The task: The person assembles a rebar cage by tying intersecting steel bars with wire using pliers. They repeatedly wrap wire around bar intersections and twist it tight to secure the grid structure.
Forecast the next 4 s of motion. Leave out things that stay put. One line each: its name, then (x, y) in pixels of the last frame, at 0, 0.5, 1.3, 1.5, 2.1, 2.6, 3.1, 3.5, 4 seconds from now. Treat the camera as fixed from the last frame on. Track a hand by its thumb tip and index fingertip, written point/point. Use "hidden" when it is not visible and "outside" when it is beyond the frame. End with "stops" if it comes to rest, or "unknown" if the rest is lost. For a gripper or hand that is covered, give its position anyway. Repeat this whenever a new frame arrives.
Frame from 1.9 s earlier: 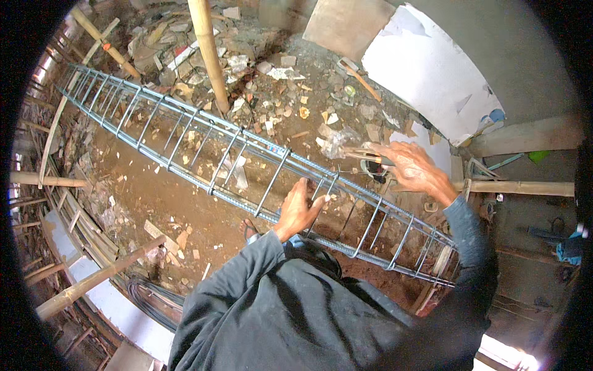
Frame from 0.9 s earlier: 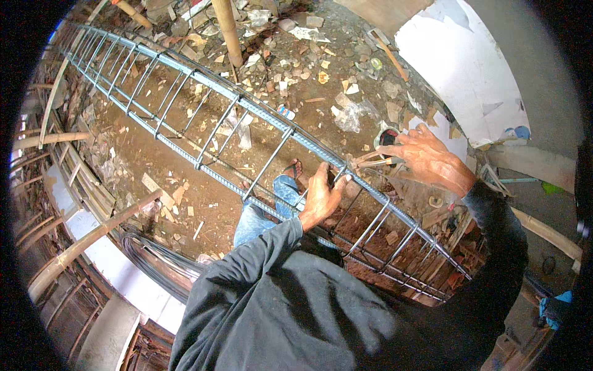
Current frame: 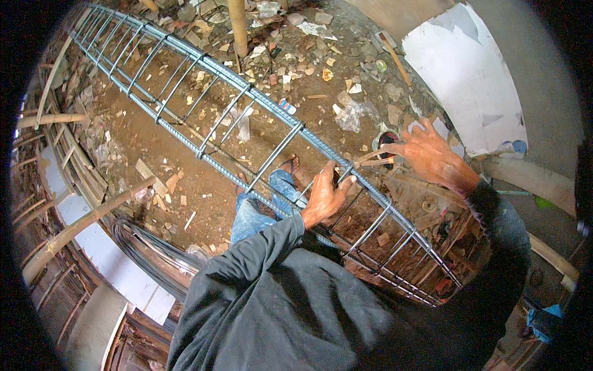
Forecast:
metal tying pliers with orange-trimmed dark handles: (389, 156) (393, 160) (377, 142) (370, 142) (380, 156) (387, 161) (388, 158) stops
thin dark tie wire: hidden hidden (410, 106) (405, 113) (389, 132) (374, 150) hidden hidden hidden
left hand: (352, 178)/(339, 164) (354, 180)/(339, 165) (350, 185)/(338, 190) (348, 186)/(334, 192) (345, 187)/(331, 183) (343, 183)/(331, 178) (345, 186)/(332, 174) (346, 185)/(334, 171) (352, 186)/(332, 159)
right hand: (411, 153)/(388, 146) (414, 186)/(410, 166) (382, 133)/(378, 129) (373, 133)/(368, 129) (387, 159)/(383, 151) (405, 162)/(396, 158) (411, 164)/(390, 154) (396, 156)/(392, 138) (392, 158)/(391, 152)

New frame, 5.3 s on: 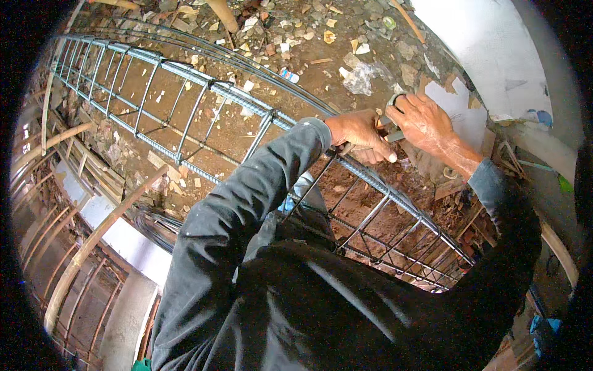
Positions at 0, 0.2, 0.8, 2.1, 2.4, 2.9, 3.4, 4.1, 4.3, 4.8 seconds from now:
metal tying pliers with orange-trimmed dark handles: (384, 137) (396, 137) (388, 134) (391, 149) (387, 140) (384, 148) (320, 224) (270, 254) (263, 245) (247, 219)
left hand: (395, 159)/(381, 150) (394, 168)/(380, 143) (399, 144)/(394, 136) (390, 178)/(396, 150) (362, 129)/(362, 96) (312, 169)/(316, 152) (322, 226)/(327, 218) (277, 237)/(280, 237) (263, 228)/(264, 226) (246, 202)/(250, 207)
right hand: (401, 121)/(395, 111) (414, 135)/(416, 132) (402, 116)/(393, 102) (412, 184)/(415, 163) (408, 153)/(402, 124) (386, 164)/(383, 156) (327, 229)/(327, 220) (305, 263)/(316, 250) (299, 268)/(305, 252) (353, 293)/(355, 282)

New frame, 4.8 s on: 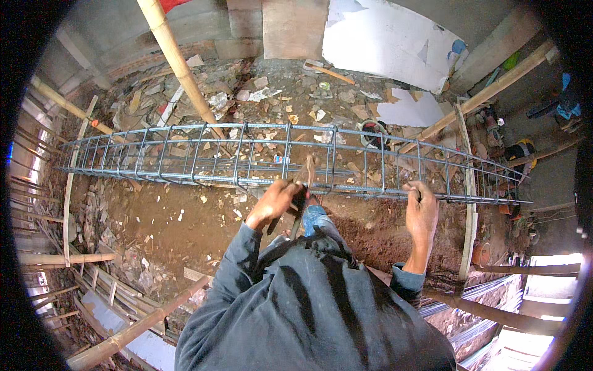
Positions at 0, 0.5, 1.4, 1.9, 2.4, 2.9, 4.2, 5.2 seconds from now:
metal tying pliers with orange-trimmed dark handles: (304, 190) (307, 150) stops
thin dark tie wire: hidden (381, 206) (353, 214) (337, 203) (323, 195) (319, 205) (332, 192) (328, 193)
left hand: (298, 184)/(302, 197) (319, 145)/(314, 149) (315, 168)/(308, 167) (331, 201)/(338, 192) (307, 141)/(315, 134) (320, 181)/(325, 171) (328, 191)/(332, 185) (329, 190)/(330, 192)
right hand: (413, 187)/(409, 185) (380, 213)/(376, 210) (360, 215)/(353, 217) (342, 215)/(337, 216) (331, 216)/(322, 219) (305, 233)/(300, 229) (339, 179)/(338, 174) (338, 198)/(335, 192)

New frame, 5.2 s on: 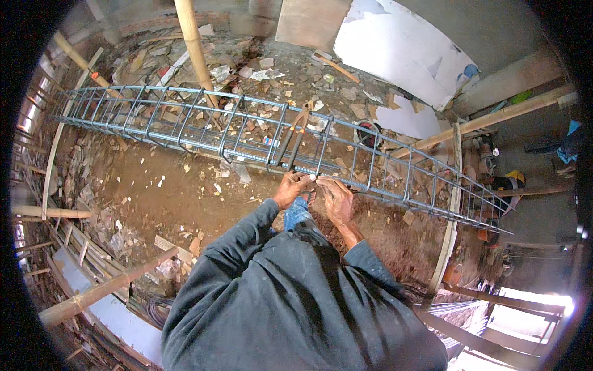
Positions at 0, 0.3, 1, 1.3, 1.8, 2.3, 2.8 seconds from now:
left hand: (314, 177)/(315, 180) (313, 178)/(316, 179) (313, 177)/(314, 175) (307, 168)/(311, 173) (307, 167)/(315, 182) (305, 168)/(308, 183) (307, 189)/(310, 179)
right hand: (322, 187)/(319, 180) (318, 181)/(314, 174) (315, 169)/(329, 153) (313, 167)/(327, 154) (326, 187)/(324, 187) (317, 181)/(315, 183) (319, 181)/(315, 183)

